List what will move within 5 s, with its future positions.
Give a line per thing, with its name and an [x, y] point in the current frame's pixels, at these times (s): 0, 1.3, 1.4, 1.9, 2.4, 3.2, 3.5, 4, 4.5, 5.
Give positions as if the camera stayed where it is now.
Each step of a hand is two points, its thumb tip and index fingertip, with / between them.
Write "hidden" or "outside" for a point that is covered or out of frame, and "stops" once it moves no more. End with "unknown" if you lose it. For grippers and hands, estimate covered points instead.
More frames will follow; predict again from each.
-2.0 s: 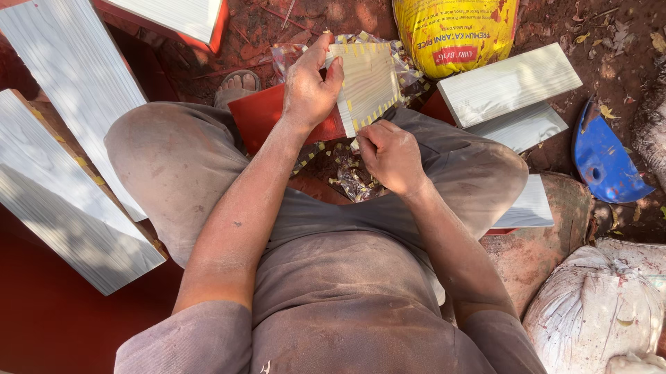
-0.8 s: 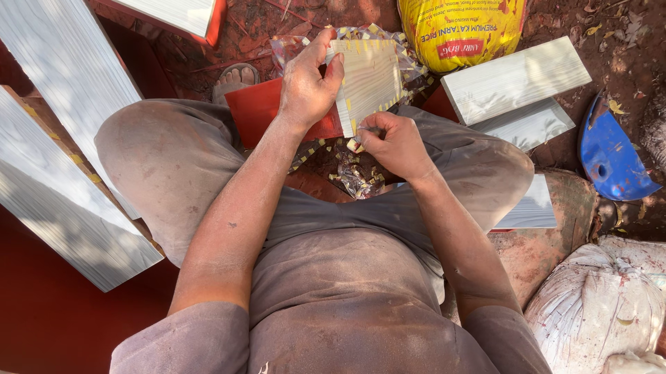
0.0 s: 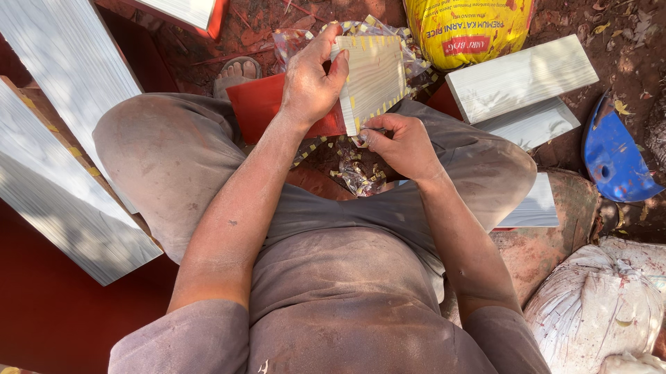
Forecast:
red drawer with pale wood-grain front: [335, 90] [333, 92] [332, 93] [329, 93] [321, 100] [310, 76] stops
clear plastic film with yellow tape pieces: [373, 80] [372, 81] [371, 82] [367, 80] [358, 88] [365, 45] [364, 36] [368, 36] stops
left hand: [343, 56]/[333, 28] [344, 62]/[339, 36] [345, 59]/[340, 32] [354, 89]/[302, 44] [357, 117]/[309, 66] [366, 118]/[316, 67] [367, 114]/[315, 67] [366, 117]/[315, 71] [367, 116]/[318, 68] [367, 119]/[321, 68]
right hand: [365, 136]/[364, 132] [362, 135]/[363, 135] [362, 136]/[363, 135] [351, 140]/[350, 137] [360, 76]/[361, 72] [336, 67]/[334, 66] [336, 68]/[333, 67] [339, 70]/[336, 69] [340, 72]/[339, 72] [342, 65]/[339, 58]

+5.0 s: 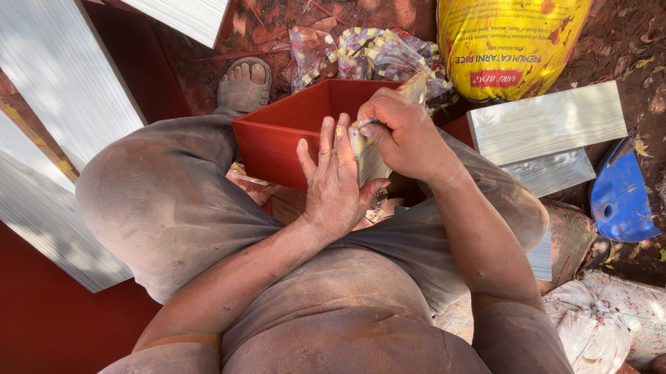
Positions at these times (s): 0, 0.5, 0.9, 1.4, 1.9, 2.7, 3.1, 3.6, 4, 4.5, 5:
red drawer with pale wood-grain front: [331, 127] [330, 129] [331, 130] [330, 129] [329, 129] [330, 129] [334, 132] [342, 136] [345, 142] [351, 153] [356, 155]
clear plastic film with yellow tape pieces: [408, 93] [406, 94] [407, 95] [406, 97] [405, 99] [404, 102] [409, 106] [415, 114] [396, 144] [404, 142] [401, 148]
left hand: [384, 183]/[343, 128] [383, 183]/[342, 127] [381, 184]/[343, 128] [381, 185]/[342, 127] [375, 186]/[342, 127] [380, 183]/[344, 124] [385, 187]/[348, 127] [388, 185]/[351, 125] [390, 196]/[351, 128] [386, 208]/[353, 134] [363, 132]/[343, 102]
right hand: [368, 129]/[367, 122] [370, 136]/[368, 122] [368, 129]/[370, 120] [377, 131]/[380, 120] [368, 134]/[369, 125] [370, 140]/[370, 130] [373, 144]/[377, 131] [387, 149]/[381, 141] [410, 137]/[403, 141] [375, 146]/[375, 154] [369, 161]/[366, 170]

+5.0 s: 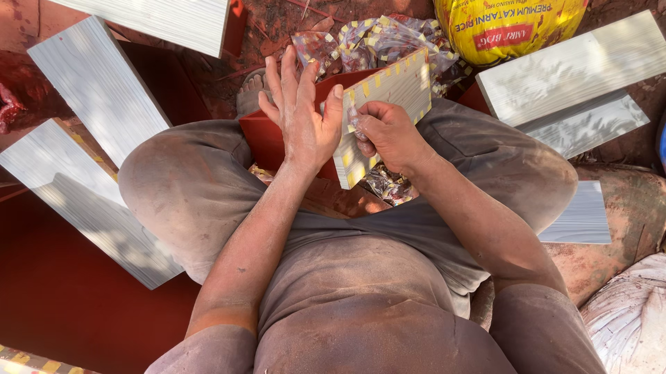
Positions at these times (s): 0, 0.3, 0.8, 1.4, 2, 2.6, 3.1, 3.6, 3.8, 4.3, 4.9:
red drawer with pale wood-grain front: [339, 116] [333, 120] [338, 125] [330, 129] [331, 121] [327, 121] [324, 121] [324, 122] stops
clear plastic film with yellow tape pieces: [381, 100] [374, 106] [381, 116] [375, 121] [378, 110] [373, 114] stops
left hand: [339, 92]/[316, 69] [338, 94]/[318, 73] [345, 104]/[315, 73] [339, 104]/[311, 75] [352, 110]/[304, 72] [340, 104]/[307, 75] [340, 109]/[310, 76] [341, 109]/[307, 75] stops
right hand: [354, 120]/[354, 129] [371, 127]/[371, 133] [351, 142]/[345, 149] [371, 148]/[371, 160] [351, 142]/[351, 154] [352, 150]/[352, 166] [353, 161]/[348, 168] [347, 166]/[350, 177] [350, 170]/[348, 176] [354, 165]/[361, 167] [377, 163]/[382, 160]

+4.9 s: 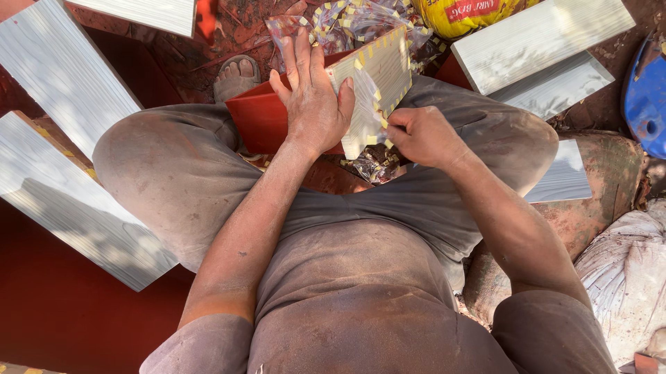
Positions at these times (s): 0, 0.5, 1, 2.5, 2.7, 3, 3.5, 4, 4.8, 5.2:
red drawer with pale wood-grain front: [327, 96] [326, 97] [325, 93] [344, 61] [347, 58] [345, 53] [339, 34] [334, 29] [337, 22] [340, 24]
clear plastic film with yellow tape pieces: [379, 85] [383, 86] [381, 71] [467, 27] [481, 20] [473, 8] [425, 33] [421, 37] [444, 26] [465, 13]
left hand: [347, 84]/[314, 48] [344, 84]/[311, 48] [344, 84]/[312, 45] [319, 46]/[292, 13] [319, 45]/[292, 12] [316, 42]/[288, 13] [313, 32]/[283, 1] stops
right hand: [386, 131]/[390, 129] [395, 125]/[405, 88] [375, 109]/[377, 107] [538, 6]/[544, 14] outside outside [442, 40]/[426, 16] [426, 20]/[426, 39] [469, 6]/outside outside/[536, 1]

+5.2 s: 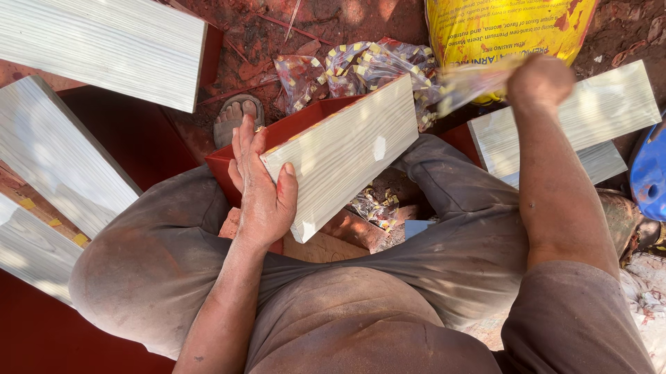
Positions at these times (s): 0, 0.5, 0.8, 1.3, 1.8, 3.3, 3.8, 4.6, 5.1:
red drawer with pale wood-grain front: [321, 156] [333, 197] [325, 203] [309, 177] [321, 153] [289, 124] [282, 119] stops
clear plastic film with yellow tape pieces: [470, 81] [515, 111] [435, 176] [432, 197] [385, 185] [325, 181] [335, 178] stops
left hand: [287, 167]/[257, 129] [346, 213]/[312, 166] [349, 224]/[317, 191] [345, 233]/[342, 213] [328, 203]/[323, 186] [322, 188]/[271, 137] stops
right hand: [535, 72]/[547, 87] [530, 126]/[529, 109] [462, 178]/[455, 171] [456, 197]/[451, 178] [419, 182]/[408, 179] [310, 180]/[305, 165] [315, 172]/[311, 168] stops

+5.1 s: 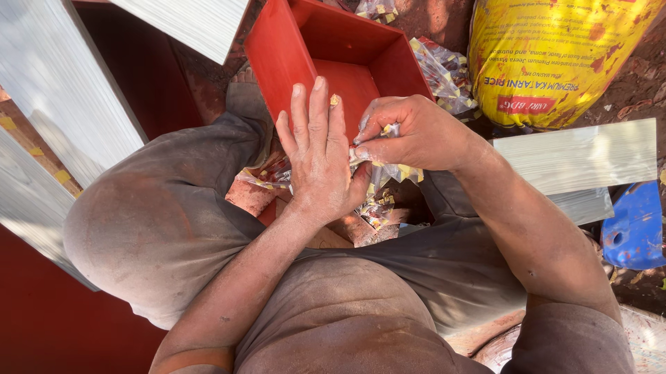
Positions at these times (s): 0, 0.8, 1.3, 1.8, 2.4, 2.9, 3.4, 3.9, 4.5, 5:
red drawer with pale wood-grain front: [340, 86] [344, 88] [342, 89] [339, 89] [336, 90] [338, 90] [337, 90] [337, 89] [346, 96] [361, 96]
clear plastic film with yellow tape pieces: [389, 166] [386, 166] [388, 163] [381, 166] [383, 166] [358, 158] [401, 169] [396, 181] [520, 151] [562, 110]
left hand: [363, 165]/[334, 103] [363, 169]/[333, 106] [366, 163]/[333, 104] [366, 166]/[333, 102] [367, 166]/[331, 104] [361, 166]/[330, 103] [370, 161]/[328, 101] [365, 160]/[328, 101] [368, 155]/[321, 97] [367, 153]/[323, 94]
right hand: [366, 154]/[363, 147] [364, 147]/[361, 143] [361, 153]/[361, 144] [362, 152]/[356, 143] [366, 149]/[353, 138] [365, 150]/[365, 141] [384, 133]/[383, 132] [376, 145]/[381, 144] [531, 109]/[524, 105] [612, 81]/[596, 65]

